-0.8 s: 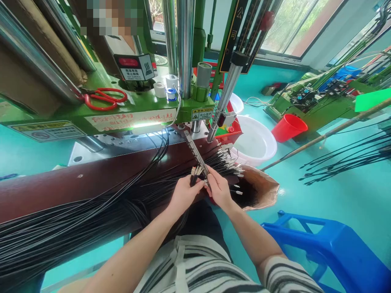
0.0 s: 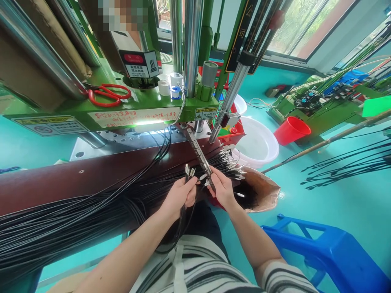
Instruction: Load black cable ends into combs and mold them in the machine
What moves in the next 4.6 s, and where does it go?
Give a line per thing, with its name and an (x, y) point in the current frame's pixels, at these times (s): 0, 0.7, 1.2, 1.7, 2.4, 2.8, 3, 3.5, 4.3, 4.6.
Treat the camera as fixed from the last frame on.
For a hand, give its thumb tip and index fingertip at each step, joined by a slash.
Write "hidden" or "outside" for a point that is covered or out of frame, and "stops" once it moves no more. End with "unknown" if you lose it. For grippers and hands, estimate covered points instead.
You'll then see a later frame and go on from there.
metal comb bar: (200, 155) (202, 156) (197, 155) (194, 157) (195, 157) (195, 157) (195, 158) (194, 157) stops
left hand: (200, 176)/(198, 183) (184, 168)/(187, 170) (198, 173)/(197, 181) (198, 172)/(195, 181) (195, 167)/(190, 173) (194, 168)/(190, 174) (194, 167)/(190, 174) (182, 158)/(181, 164) (175, 157)/(179, 161) (176, 159)/(178, 169)

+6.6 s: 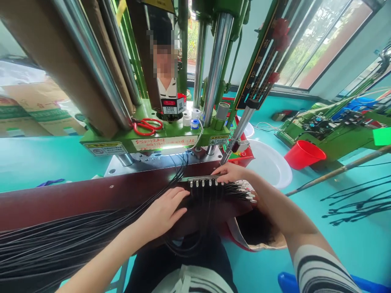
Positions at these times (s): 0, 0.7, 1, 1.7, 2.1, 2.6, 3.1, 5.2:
metal comb bar: (201, 178) (179, 178) stops
bunch of black cables: (203, 216) (187, 205) stops
bunch of black cables with molded ends: (173, 179) (180, 171) (180, 169) (183, 170) (183, 167) (184, 163) (183, 161) (184, 169)
left hand: (184, 206)/(190, 195) (176, 157)/(178, 157) unknown
right hand: (218, 181)/(211, 177) (195, 164)/(189, 164) (187, 165)/(183, 160) (190, 167)/(182, 164) (191, 166)/(184, 164) unknown

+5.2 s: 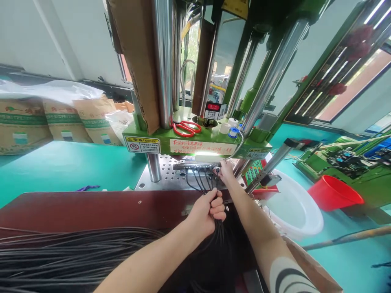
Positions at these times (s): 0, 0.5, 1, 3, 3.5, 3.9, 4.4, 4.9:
metal comb bar: (188, 212) (188, 212) (188, 212) hidden (204, 165) (200, 164) hidden hidden
metal comb bar: (197, 167) (200, 179) (204, 186) stops
bunch of black cables: (225, 248) (225, 248) (225, 248) (200, 193) (200, 196) (199, 197) (200, 196) (202, 194)
bunch of black cables with molded ends: (215, 199) (171, 264) (101, 177) (138, 173) stops
left hand: (217, 190)/(220, 196) (179, 256)/(180, 282) (102, 163)/(96, 165) (210, 172)/(210, 172) (197, 164)/(198, 166) unknown
right hand: (219, 158)/(217, 162) (223, 169)/(221, 172) (225, 193)/(223, 189) unknown

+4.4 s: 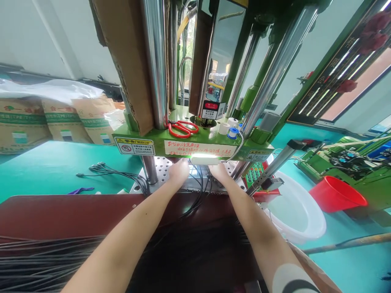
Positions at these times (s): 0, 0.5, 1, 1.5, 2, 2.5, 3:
left hand: (186, 166)/(186, 164) (190, 165)/(190, 165) (188, 165)/(191, 164) (189, 164)/(192, 164) (195, 163)/(196, 164) stops
right hand: (210, 164)/(208, 164) (205, 166)/(202, 164) (202, 164)/(201, 163) (202, 166)/(200, 165) (200, 164)/(196, 164) (200, 167)/(199, 165) (196, 169)/(197, 165)

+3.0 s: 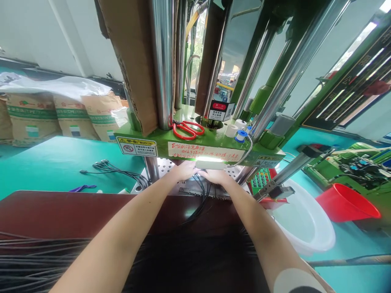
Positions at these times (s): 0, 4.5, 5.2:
bunch of black cables: (201, 203) (198, 211) (198, 211)
left hand: (199, 168)/(199, 166) outside outside
right hand: (199, 172)/(200, 167) (263, 284)/(264, 271) (264, 283)/(263, 267)

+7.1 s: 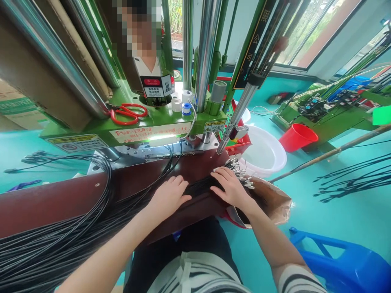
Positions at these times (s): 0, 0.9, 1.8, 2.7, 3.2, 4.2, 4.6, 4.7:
bunch of black cables with metal tips: hidden (205, 182) (241, 181) (229, 194) (230, 192) (235, 187) (225, 200) (218, 202)
left hand: (189, 193)/(187, 187) (190, 195)/(189, 196) (244, 175)/(237, 184) (206, 172)/(203, 172) (209, 168)/(205, 172) (241, 194)/(238, 200) (234, 188)/(234, 195) (228, 189)/(227, 197)
right hand: (213, 187)/(211, 175) (228, 169)/(218, 157) (253, 168)/(242, 158) (251, 181)/(238, 181) (250, 180)/(237, 181) (265, 160)/(254, 152) (228, 170)/(215, 167) (217, 180)/(205, 174)

